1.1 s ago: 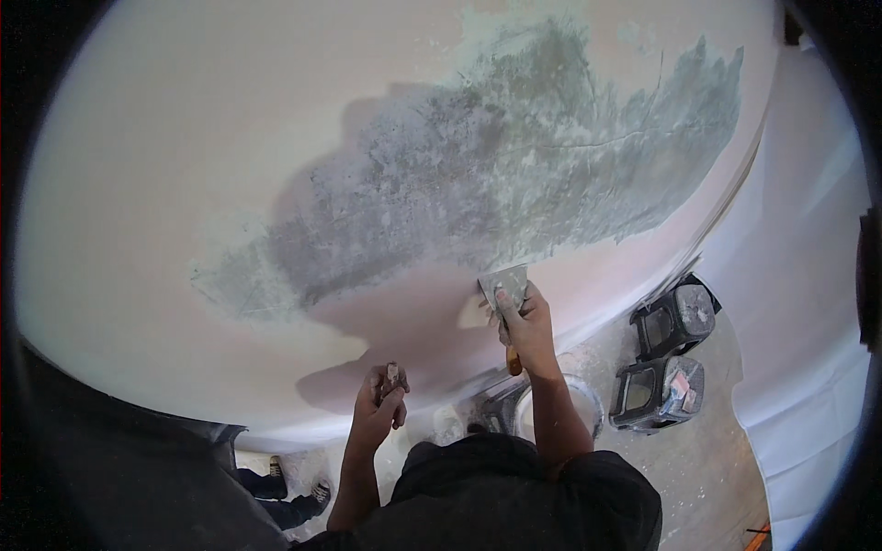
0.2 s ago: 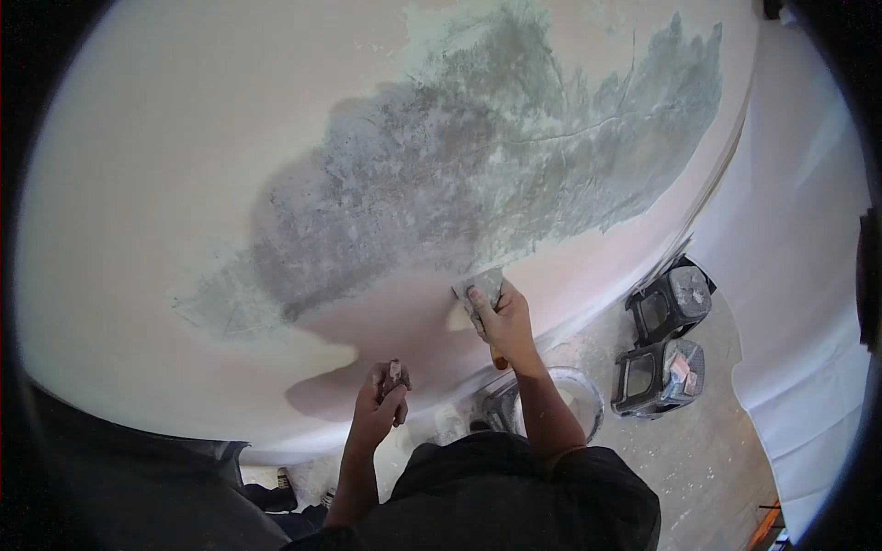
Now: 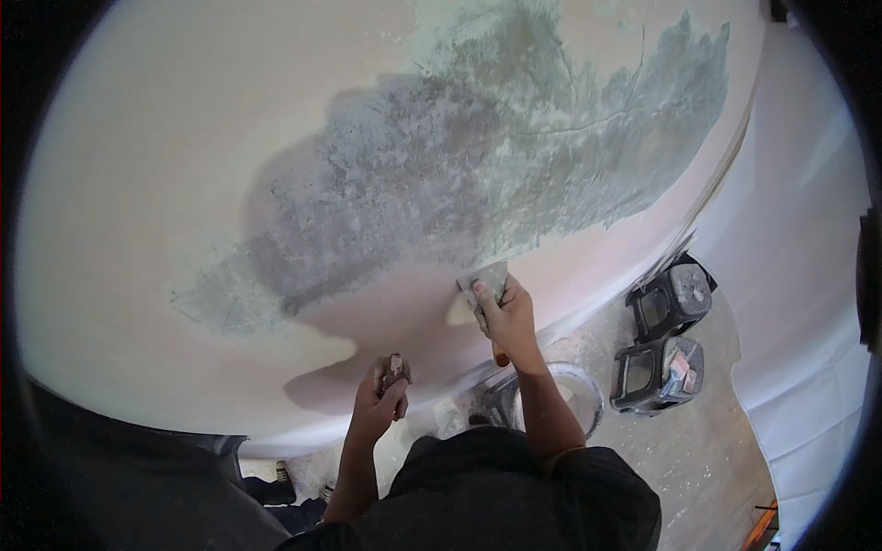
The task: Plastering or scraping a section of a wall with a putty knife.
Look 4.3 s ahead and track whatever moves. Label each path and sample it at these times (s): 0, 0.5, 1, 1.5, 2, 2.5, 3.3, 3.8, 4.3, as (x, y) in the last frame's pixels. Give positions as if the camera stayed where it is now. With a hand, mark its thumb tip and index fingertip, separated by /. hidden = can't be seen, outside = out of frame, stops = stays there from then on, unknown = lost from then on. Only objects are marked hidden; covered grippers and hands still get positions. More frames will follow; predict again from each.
wide putty knife with orange handle: (489, 306) (487, 303) (493, 302) (491, 298) (489, 298) (490, 298) (482, 287) (439, 359) (414, 359)
small dark plaster-stained scraper: (394, 369) (391, 366) (394, 366) (395, 366) (396, 366) (382, 377) (372, 384) (410, 375) (400, 401)
left hand: (401, 383)/(399, 372) (402, 380)/(402, 366) (403, 378)/(406, 365) (402, 381)/(405, 367) (403, 383)/(408, 367) (389, 391)/(391, 373) (382, 397)/(383, 378) (419, 387)/(421, 376) (429, 414)/(419, 397)
right hand: (477, 284)/(480, 291) (475, 280)/(478, 289) (481, 279)/(483, 289) (476, 274)/(481, 284) (474, 274)/(478, 286) (474, 272)/(478, 284) (470, 251)/(473, 264) (425, 340)/(425, 341) (402, 358)/(402, 343)

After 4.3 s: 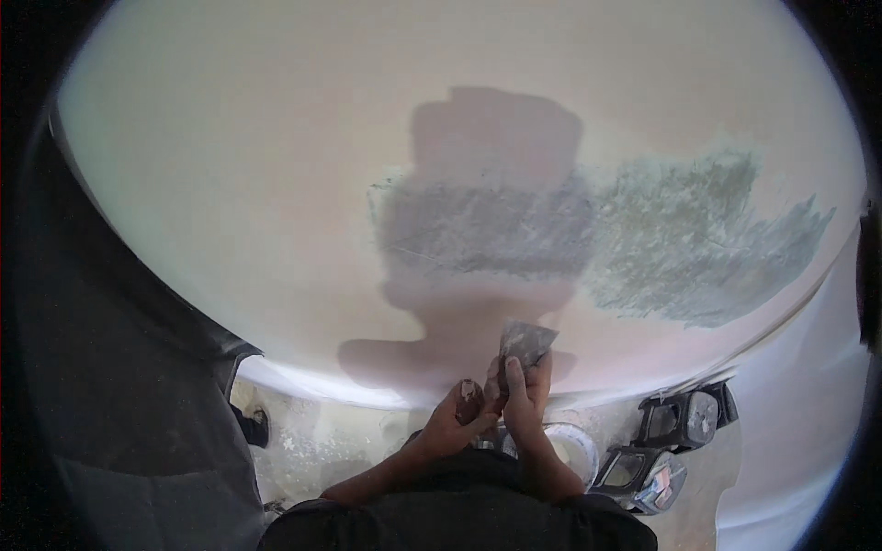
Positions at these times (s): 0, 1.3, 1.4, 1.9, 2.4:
wide putty knife with orange handle: (518, 364) (463, 339) (461, 329) (476, 328) (542, 361)
small dark plaster-stained scraper: (467, 395) (452, 361) (447, 347) (457, 349) (491, 373)
left hand: (489, 418)/(486, 399) (469, 373)/(473, 345) (464, 362)/(466, 333) (475, 363)/(479, 339) (506, 388)/(507, 377)
right hand: (510, 358)/(512, 345) (461, 322)/(457, 317) (461, 312)/(455, 309) (471, 314)/(473, 302) (556, 346)/(544, 349)

